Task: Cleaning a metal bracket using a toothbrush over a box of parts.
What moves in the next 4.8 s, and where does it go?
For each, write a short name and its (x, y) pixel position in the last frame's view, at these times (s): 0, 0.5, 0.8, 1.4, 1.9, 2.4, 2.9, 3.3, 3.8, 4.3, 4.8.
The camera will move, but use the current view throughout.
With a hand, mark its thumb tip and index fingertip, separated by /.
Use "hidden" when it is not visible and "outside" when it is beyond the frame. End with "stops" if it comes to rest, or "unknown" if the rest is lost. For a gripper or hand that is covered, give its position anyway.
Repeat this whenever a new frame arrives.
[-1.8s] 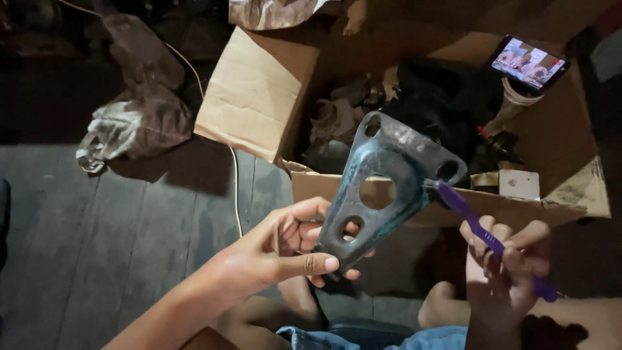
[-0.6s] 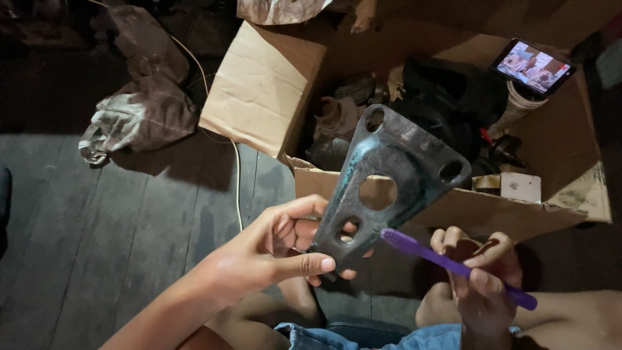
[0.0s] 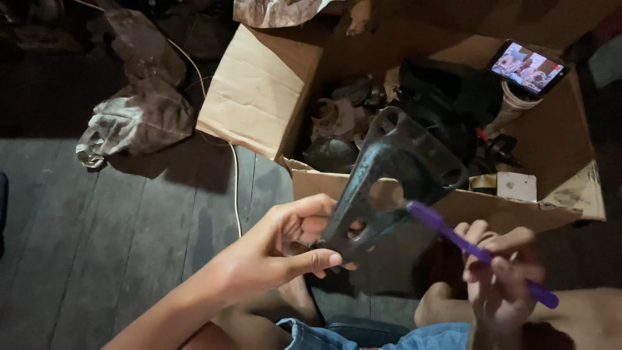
dark triangular metal bracket: (391, 183) (405, 184) (415, 189) (417, 189) (418, 191) (418, 191) (410, 193) (395, 183) (386, 180) stops
purple toothbrush: (482, 255) (452, 260) (425, 274) (420, 269) (422, 269) (433, 266) (471, 243) (441, 258) (432, 264) stops
left hand: (338, 262)/(351, 230) (348, 257)/(365, 233) (353, 259)/(369, 233) (350, 256)/(370, 233) (349, 256)/(368, 233) (348, 255)/(367, 226) (347, 260)/(373, 229) (344, 253)/(360, 230) (345, 266)/(355, 226) (345, 276)/(356, 237) (346, 272)/(358, 232)
right hand: (494, 264)/(487, 255) (468, 274)/(461, 266) (443, 283)/(433, 276) (437, 279)/(430, 271) (439, 277)/(432, 270) (450, 275)/(440, 265) (485, 256)/(485, 248) (454, 269)/(448, 261) (445, 272)/(440, 265) stops

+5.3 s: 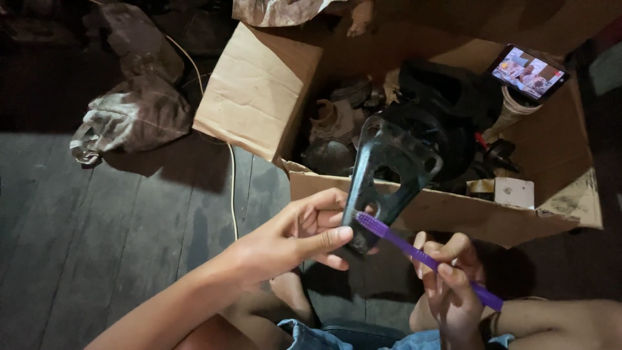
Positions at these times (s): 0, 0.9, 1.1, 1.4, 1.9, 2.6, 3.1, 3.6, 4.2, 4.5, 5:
dark triangular metal bracket: (386, 182) (383, 168) (384, 167) (384, 166) (382, 166) (385, 165) (372, 180) (393, 207) (370, 191) stops
purple toothbrush: (430, 262) (430, 261) (430, 261) (429, 261) (427, 260) (427, 261) (413, 269) (432, 282) (430, 255) (425, 255) (422, 256)
left hand: (349, 235)/(365, 218) (349, 263)/(369, 223) (351, 262)/(370, 224) (351, 263)/(371, 223) (350, 260)/(371, 219) (350, 257)/(371, 219) (336, 273)/(367, 213) (323, 278)/(381, 241) (334, 273)/(372, 222) (338, 269)/(370, 219) (337, 267)/(368, 223)
right hand: (442, 269)/(437, 265) (446, 269)/(446, 264) (445, 268)/(444, 265) (445, 268)/(443, 264) (444, 268)/(439, 262) (440, 270)/(436, 262) (427, 276)/(421, 270) (451, 297)/(437, 283) (447, 260)/(437, 259) (438, 260)/(433, 258) (436, 261)/(434, 254)

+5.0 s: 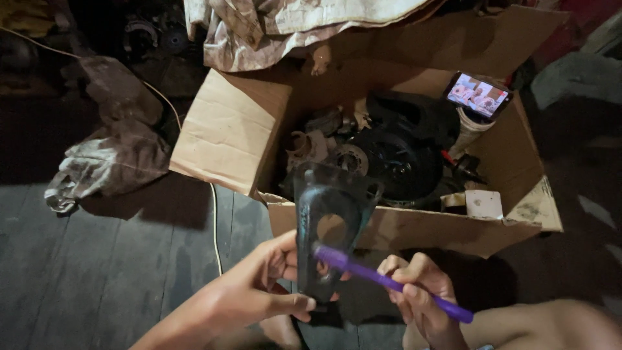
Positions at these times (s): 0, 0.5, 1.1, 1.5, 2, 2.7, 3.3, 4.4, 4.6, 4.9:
dark triangular metal bracket: (331, 227) (335, 226) (340, 230) (339, 229) (342, 230) (344, 232) (344, 232) (350, 241) stops
purple toothbrush: (393, 284) (415, 275) (410, 292) (404, 286) (385, 303) (385, 308) (406, 293) (430, 265) (397, 306) (431, 270)
left hand: (309, 307)/(336, 259) (317, 311)/(342, 252) (320, 313)/(344, 259) (317, 313)/(340, 258) (321, 314)/(343, 262) (321, 315)/(345, 257) (315, 313)/(343, 259) (319, 324)/(342, 286) (318, 321)/(346, 275) (317, 324)/(344, 281)
right hand: (406, 288)/(404, 281) (436, 290)/(415, 269) (423, 302)/(407, 301) (414, 301)/(396, 295) (398, 321)/(380, 313) (396, 324)/(381, 318) (424, 312)/(401, 302) (433, 274)/(429, 268) (421, 320)/(397, 317) (437, 284)/(426, 276)

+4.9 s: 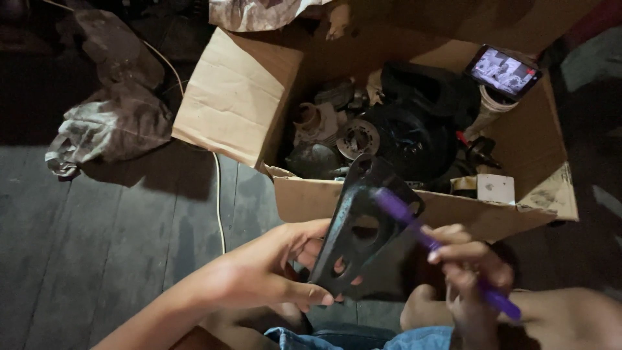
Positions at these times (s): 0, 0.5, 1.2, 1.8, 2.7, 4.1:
purple toothbrush: (446, 255) (419, 278) (449, 265) (406, 291) (417, 274) (439, 263)
left hand: (327, 303)/(356, 262) (325, 299)/(358, 258) (329, 302)/(360, 258) (331, 306)/(361, 258) (323, 300)/(368, 246) (326, 301)/(354, 261)
right hand: (451, 269)/(441, 260) (432, 297)/(413, 286) (453, 282)/(444, 273) (433, 310)/(402, 303) (426, 291)/(411, 285) (444, 282)/(433, 271)

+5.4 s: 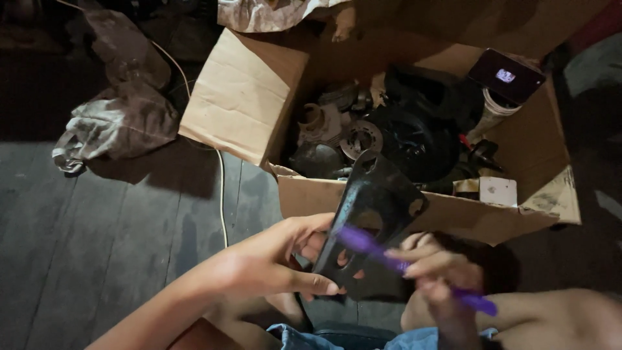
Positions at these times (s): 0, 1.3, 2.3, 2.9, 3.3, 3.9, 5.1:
purple toothbrush: (417, 272) (401, 280) (450, 256) (403, 277) (398, 275) (439, 252) (437, 254)
left hand: (323, 291)/(360, 248) (330, 295)/(358, 253) (328, 290)/(349, 257) (333, 294)/(365, 251) (328, 291)/(364, 243) (328, 288)/(349, 252) (327, 288)/(343, 253)
right hand: (424, 283)/(412, 279) (411, 295)/(397, 287) (454, 267)/(448, 257) (410, 288)/(398, 284) (408, 288)/(395, 283) (440, 265)/(435, 254) (439, 271)/(432, 257)

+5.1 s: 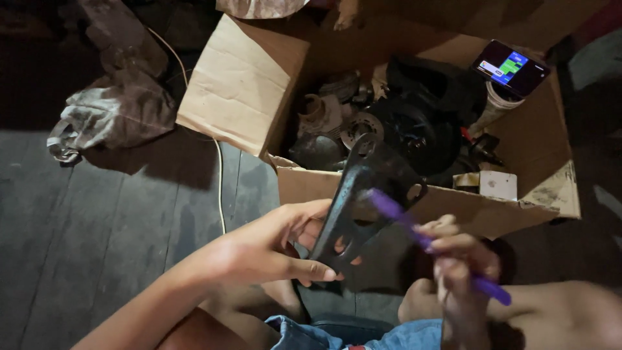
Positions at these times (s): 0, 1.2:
dark triangular metal bracket: (366, 202) (391, 231)
left hand: (327, 281)/(343, 246) (349, 308)/(381, 258)

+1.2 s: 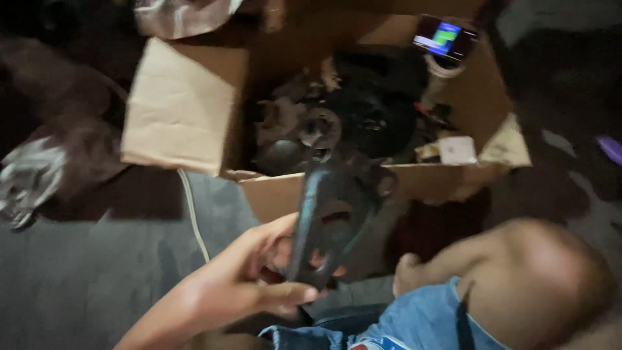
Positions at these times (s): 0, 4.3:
dark triangular metal bracket: (336, 216) (379, 220)
left hand: (308, 300)/(332, 244) (364, 252)/(381, 237)

